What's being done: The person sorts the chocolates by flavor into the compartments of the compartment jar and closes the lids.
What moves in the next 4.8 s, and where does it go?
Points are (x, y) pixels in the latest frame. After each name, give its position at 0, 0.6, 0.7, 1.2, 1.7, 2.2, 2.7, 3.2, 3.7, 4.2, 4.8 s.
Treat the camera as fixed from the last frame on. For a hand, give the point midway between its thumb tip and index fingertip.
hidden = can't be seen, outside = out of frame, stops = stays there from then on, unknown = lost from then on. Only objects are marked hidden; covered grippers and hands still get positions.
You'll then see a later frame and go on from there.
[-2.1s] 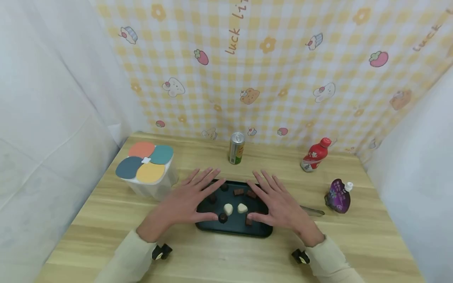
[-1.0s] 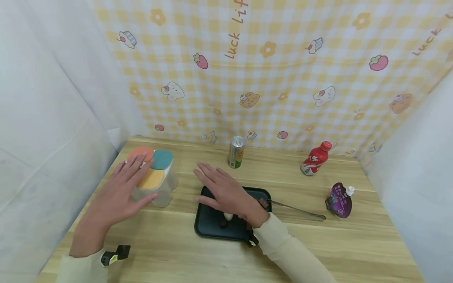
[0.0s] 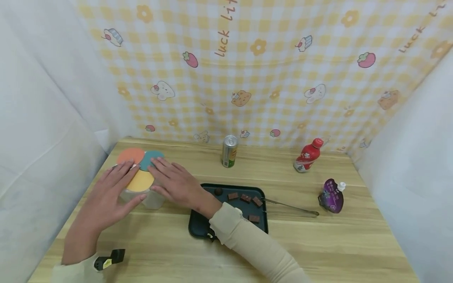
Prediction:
left hand: (138, 181) (136, 181) (135, 181) (136, 180) (137, 177) (132, 171) (127, 167) (124, 165) (127, 166) (126, 168) (127, 172)
right hand: (147, 179) (146, 180) (146, 180) (145, 178) (146, 175) (148, 173) (148, 174) (148, 174) (154, 174) (189, 181) (261, 197)

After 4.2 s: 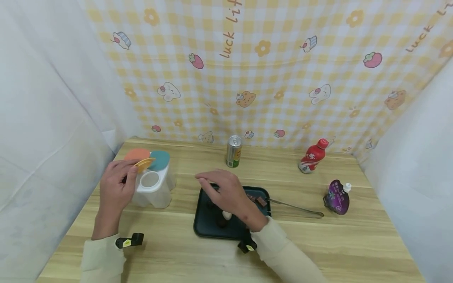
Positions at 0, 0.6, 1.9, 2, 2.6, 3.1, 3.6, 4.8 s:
metal tongs: (294, 209) (294, 209) (290, 206) (289, 204) (260, 201) (249, 206) (251, 209) (245, 203)
right hand: (195, 181) (265, 197) (294, 213) (294, 210) (265, 211) (255, 214) (255, 217) (255, 211)

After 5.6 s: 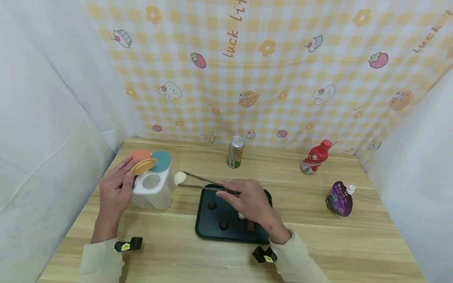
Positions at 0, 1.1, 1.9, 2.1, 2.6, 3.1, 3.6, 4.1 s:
metal tongs: (205, 185) (179, 185) (188, 186) (202, 188) (248, 204) (266, 212) stops
white heart-shaped chocolate: (180, 178) (160, 197) stops
right hand: (214, 190) (185, 192) (194, 191) (208, 192) (249, 208) (269, 216) stops

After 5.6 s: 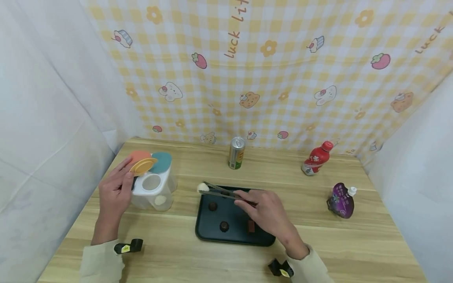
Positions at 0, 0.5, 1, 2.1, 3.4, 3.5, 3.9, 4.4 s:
metal tongs: (226, 193) (198, 187) (178, 186) (182, 188) (266, 213) (273, 214) (283, 215) (283, 216)
white heart-shaped chocolate: (203, 188) (171, 179) (152, 180) (163, 203) stops
right hand: (232, 199) (203, 191) (185, 190) (188, 193) (272, 216) (278, 218) (287, 220) (287, 220)

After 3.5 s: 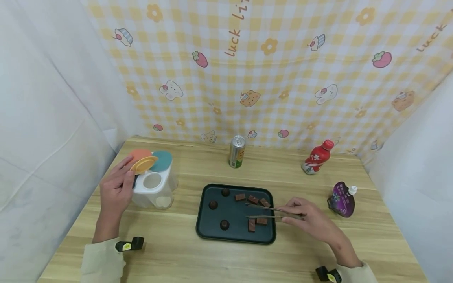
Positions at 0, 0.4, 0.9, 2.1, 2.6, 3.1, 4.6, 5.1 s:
metal tongs: (274, 212) (283, 213) (284, 214) (292, 220) stops
left hand: (130, 167) (130, 167) (130, 166) (129, 167) (129, 168) (130, 168) (132, 172) (136, 175)
right hand: (278, 216) (287, 218) (288, 219) (270, 203) (216, 170) (170, 160) (150, 163) (152, 167)

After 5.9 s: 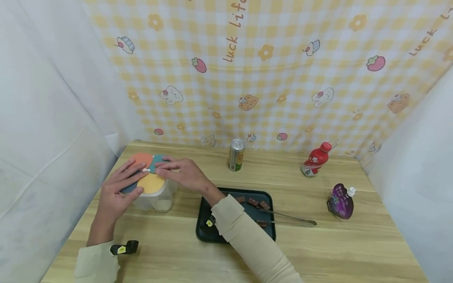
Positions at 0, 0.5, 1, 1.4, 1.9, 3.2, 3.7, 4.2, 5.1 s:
left hand: (140, 182) (140, 182) (141, 182) (141, 183) (140, 183) (155, 176) (149, 185) (155, 185) (153, 188)
right hand: (152, 172) (151, 175) (151, 176) (152, 177) (152, 176) (162, 157) (165, 170) (167, 175) (162, 176)

